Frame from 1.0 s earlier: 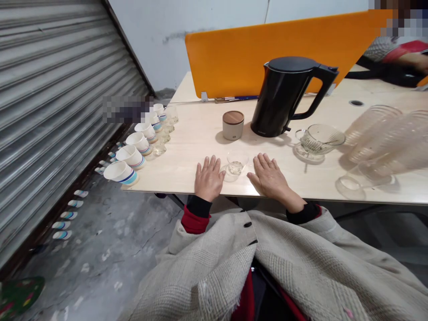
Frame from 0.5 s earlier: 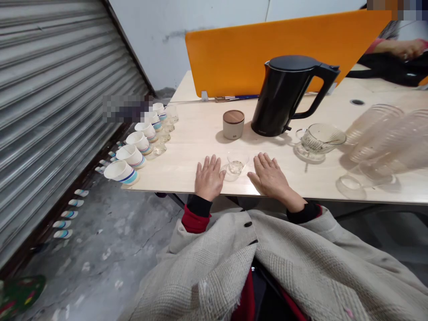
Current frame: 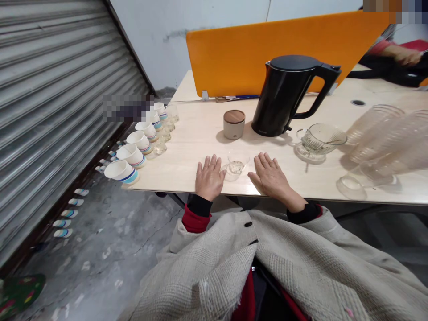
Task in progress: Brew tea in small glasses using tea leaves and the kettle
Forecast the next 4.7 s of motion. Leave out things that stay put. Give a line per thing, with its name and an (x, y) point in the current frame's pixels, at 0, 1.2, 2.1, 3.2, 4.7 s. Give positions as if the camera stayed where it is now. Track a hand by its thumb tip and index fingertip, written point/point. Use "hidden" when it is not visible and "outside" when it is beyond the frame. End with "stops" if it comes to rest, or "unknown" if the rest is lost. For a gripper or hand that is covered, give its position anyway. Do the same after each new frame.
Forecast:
clear plastic cup: (237, 164) (235, 164) (166, 160) (155, 158) (151, 159)
left hand: (224, 170)/(220, 159) (225, 171)/(222, 161) (229, 183)/(230, 186) (226, 181)/(233, 175) (225, 177)/(226, 169)
right hand: (250, 173)/(256, 158) (233, 167)/(241, 145) (162, 165)/(166, 146) (163, 162)/(170, 161) (416, 191)/(406, 183)

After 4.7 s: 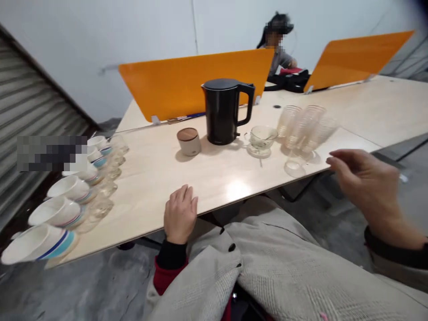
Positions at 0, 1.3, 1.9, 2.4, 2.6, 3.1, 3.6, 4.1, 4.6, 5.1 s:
clear plastic cup: (300, 162) (194, 169) stops
beige ceramic tea canister: (190, 145) (190, 145) (190, 145) (190, 145) (187, 133) (205, 194) (197, 201) (200, 193) (203, 189) (203, 189)
round wooden lid: (187, 135) (187, 135) (187, 135) (188, 133) (189, 120) (211, 183) (199, 190) (198, 177) (243, 167) (248, 166)
left hand: (195, 197)/(194, 188) (197, 199)/(195, 189) (198, 198)/(194, 189) (199, 199)/(194, 189) (199, 199)/(195, 189) (207, 213)/(185, 186) (214, 203)/(190, 181) stops
right hand: (326, 160)/(319, 156) (196, 168)/(197, 173) (193, 140)/(194, 127) (180, 142)/(184, 130) (182, 132)/(184, 114) (203, 196)/(196, 168) (190, 205)/(187, 177) (190, 187)/(187, 167) (235, 173)/(236, 157) (263, 146)/(270, 134)

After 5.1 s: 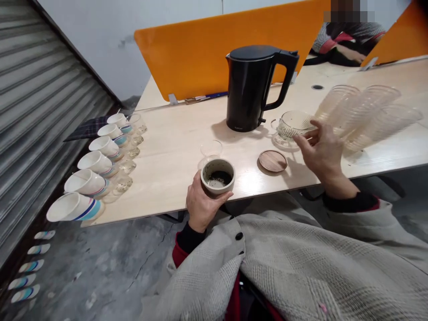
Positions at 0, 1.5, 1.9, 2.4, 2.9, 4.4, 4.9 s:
beige ceramic tea canister: (217, 178) (221, 182) (223, 185) (224, 189) stops
long gold spoon: (304, 130) (236, 165) (217, 170) (218, 171) (223, 170) (218, 177) (216, 175)
left hand: (229, 191)/(203, 170) (235, 197)/(204, 171) (235, 199)/(206, 172) (234, 201)/(207, 172) (234, 202)/(207, 175) stops
right hand: (294, 138)/(306, 124) (271, 163)/(265, 166) (233, 176)/(225, 179) (239, 178)/(230, 183) (248, 174)/(240, 182) (235, 177)/(234, 184) (229, 164)/(229, 172)

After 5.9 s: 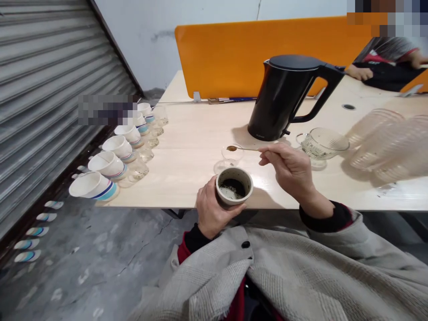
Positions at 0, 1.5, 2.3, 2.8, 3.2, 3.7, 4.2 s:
beige ceramic tea canister: (233, 188) (232, 190) (245, 194) (238, 194) (236, 196) (205, 181) (222, 128)
round wooden lid: (286, 168) (286, 168) (289, 174) (246, 190) (242, 190) (198, 171) (224, 113)
long gold spoon: (251, 150) (332, 146) (338, 149) stops
left hand: (245, 203)/(219, 175) (245, 204)/(220, 177) (256, 212)/(231, 180) (256, 206)/(231, 178) (255, 206)/(230, 177) (216, 192)/(188, 166) (228, 131)/(220, 113)
right hand: (266, 152)/(257, 152) (348, 142)/(348, 142) (275, 178)/(278, 161) (233, 219)/(228, 172) (228, 211)/(224, 177) (280, 186)/(272, 157) (278, 183)/(266, 177)

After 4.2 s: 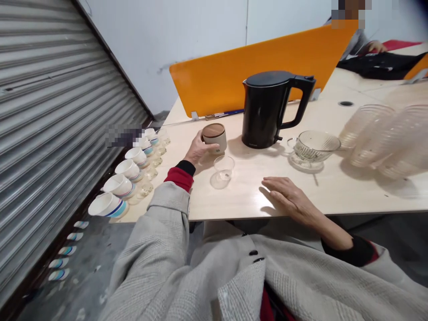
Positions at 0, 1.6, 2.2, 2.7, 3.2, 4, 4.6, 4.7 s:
black electric kettle: (265, 110) (258, 122) (281, 156) (285, 173) (283, 173) stops
left hand: (220, 145)/(212, 129) (233, 175)/(227, 152) (255, 199)/(236, 159) (282, 203)/(260, 175) (271, 197)/(260, 176) (267, 191)/(260, 175) stops
right hand: (269, 191)/(259, 185) (272, 99)/(280, 114) (331, 136)/(344, 153) (301, 127)/(340, 145) (268, 124)/(289, 131) unknown

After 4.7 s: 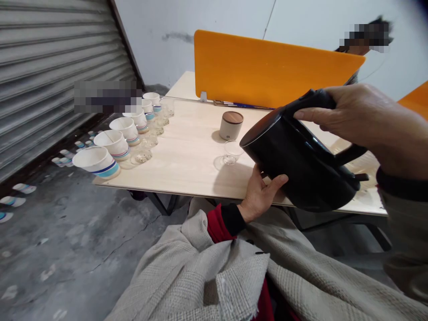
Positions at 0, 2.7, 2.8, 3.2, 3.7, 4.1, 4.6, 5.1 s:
black electric kettle: (299, 160) (279, 108) (279, 108) (282, 105) stops
left hand: (290, 173)/(274, 162) (213, 162)/(210, 156) (212, 162)/(210, 156) (219, 163)/(212, 148) (223, 168)/(224, 148) (218, 164)/(216, 149) (216, 165)/(213, 154) (217, 165)/(215, 155)
right hand: (294, 115)/(319, 118) (320, 88)/(310, 94) (320, 88)/(311, 93) (279, 145)/(281, 133) unknown

